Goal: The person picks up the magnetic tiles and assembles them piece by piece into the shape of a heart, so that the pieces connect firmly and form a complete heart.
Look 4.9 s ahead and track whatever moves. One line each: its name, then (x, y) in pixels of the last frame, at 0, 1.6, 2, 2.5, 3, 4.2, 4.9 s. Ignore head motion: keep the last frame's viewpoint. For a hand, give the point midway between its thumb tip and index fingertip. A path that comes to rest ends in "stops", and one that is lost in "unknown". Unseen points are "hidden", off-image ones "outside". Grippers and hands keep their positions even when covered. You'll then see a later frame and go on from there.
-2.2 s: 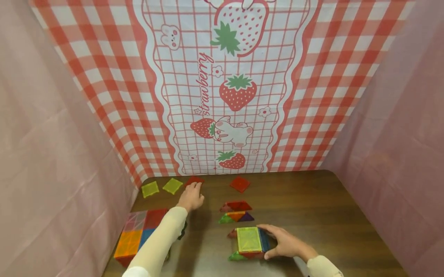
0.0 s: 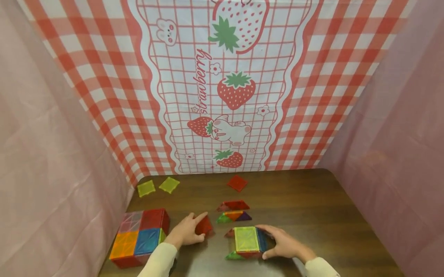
red square magnetic tile: (205, 226) (230, 243) (242, 238) hidden hidden hidden hidden
trapezoid tile block with yellow top: (248, 242) (246, 245) (259, 247) (266, 242) (267, 238) (310, 206) (326, 195)
multicolored square tile box: (139, 235) (141, 235) (170, 250) (209, 255) (239, 258) (291, 231) (305, 214)
left hand: (211, 223) (139, 216) (166, 229) (193, 249) (221, 254) (278, 227) (283, 224)
right hand: (262, 238) (245, 242) (258, 234) (270, 230) (273, 226) (299, 222) (301, 218)

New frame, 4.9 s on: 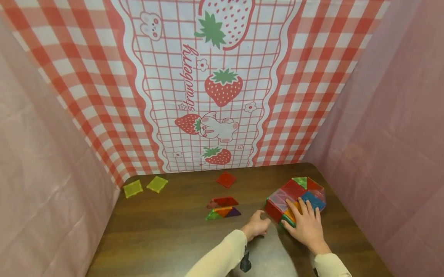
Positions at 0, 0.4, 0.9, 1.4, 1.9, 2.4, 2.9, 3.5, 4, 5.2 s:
green-orange-purple trapezoid tile panel: (223, 212) (223, 212) (223, 212) (223, 212) (221, 213) (222, 214) (227, 223) (230, 228) (226, 232) (223, 239)
yellow square magnetic tile: (157, 184) (157, 184) (157, 184) (160, 182) (158, 183) (161, 187) (183, 221) (188, 225) (202, 227) (208, 228)
left hand: (272, 217) (259, 240) (201, 209) (166, 184) (166, 192) (171, 199) (186, 236) (195, 225) (208, 223) (217, 226)
right hand: (288, 211) (265, 202) (236, 208) (234, 209) (234, 210) (233, 212) (238, 220) (241, 224) (237, 228) (233, 230)

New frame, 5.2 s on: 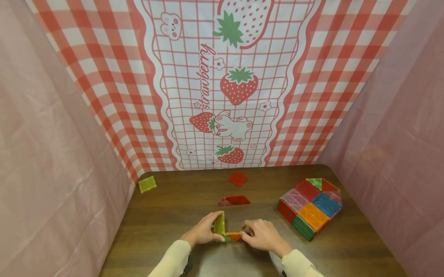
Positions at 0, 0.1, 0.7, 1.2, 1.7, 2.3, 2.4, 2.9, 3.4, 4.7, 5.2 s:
red trapezoid tile panel: (235, 201) (235, 201) (232, 201) (241, 205) (244, 214) (237, 219) (237, 219) (236, 219) (235, 218) (239, 215) (239, 215)
left hand: (229, 224) (229, 224) (228, 223) (228, 223) (228, 223) (229, 225) (229, 225) (229, 226) (228, 224) (161, 187) (163, 198)
right hand: (245, 229) (243, 217) (241, 197) (250, 204) (253, 214) (245, 218) (245, 218) (245, 218) (244, 217) (247, 217) (248, 217)

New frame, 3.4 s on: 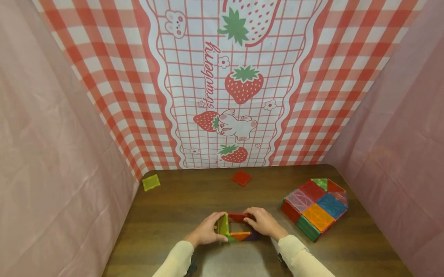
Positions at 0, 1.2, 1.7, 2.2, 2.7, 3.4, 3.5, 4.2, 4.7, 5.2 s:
green-orange-purple trapezoid tile panel: (240, 236) (240, 236) (240, 236) (240, 236) (240, 236) (240, 236) (240, 236) (238, 236) (227, 228) (227, 228)
red trapezoid tile panel: (239, 218) (242, 215) (242, 215) (242, 215) (242, 215) (242, 215) (242, 215) (248, 215) (235, 209) (234, 208)
yellow square magnetic tile: (151, 182) (151, 178) (159, 184) (194, 212) (195, 214) (233, 216) (238, 219) (235, 221) (223, 214) (222, 214)
left hand: (231, 224) (165, 185) (167, 197) (201, 221) (201, 215) (237, 214) (244, 216) (240, 222) (228, 216) (226, 215)
right hand: (247, 217) (250, 217) (252, 217) (253, 216) (252, 216) (252, 217) (252, 217) (250, 216) (250, 214) (248, 193)

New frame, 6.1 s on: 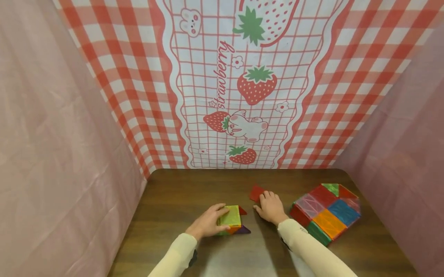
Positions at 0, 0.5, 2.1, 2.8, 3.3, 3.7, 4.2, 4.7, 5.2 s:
trapezoid tile block with yellow top: (343, 193) (343, 193) (343, 193) (343, 193) (342, 192) (335, 192) (309, 190) (285, 191) (277, 193)
multicolored square tile box: (325, 212) (325, 212) (325, 212) (325, 212) (322, 213) (317, 214) (297, 217) (276, 221) (267, 222)
green-orange-purple trapezoid tile panel: (233, 230) (233, 230) (233, 230) (238, 231) (240, 231) (241, 234) (238, 216) (238, 205) (242, 207)
red square magnetic tile: (258, 194) (257, 201) (246, 219) (246, 221) (246, 221) (247, 222) (246, 200) hidden hidden
left hand: (233, 217) (234, 218) (238, 218) (249, 222) (250, 222) (250, 222) (243, 199) (238, 192) (243, 191)
right hand: (261, 201) (262, 200) (247, 217) (287, 182) (355, 195) (346, 194) (320, 192) (295, 192) (287, 194)

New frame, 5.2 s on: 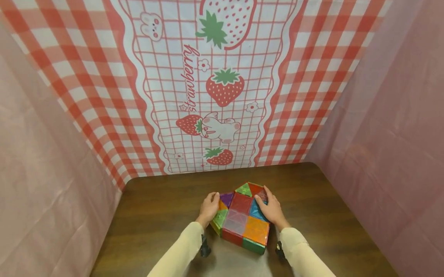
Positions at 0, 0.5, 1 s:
multicolored square tile box: (247, 220) (237, 220) hidden
green-orange-purple trapezoid tile panel: (222, 209) (215, 201) hidden

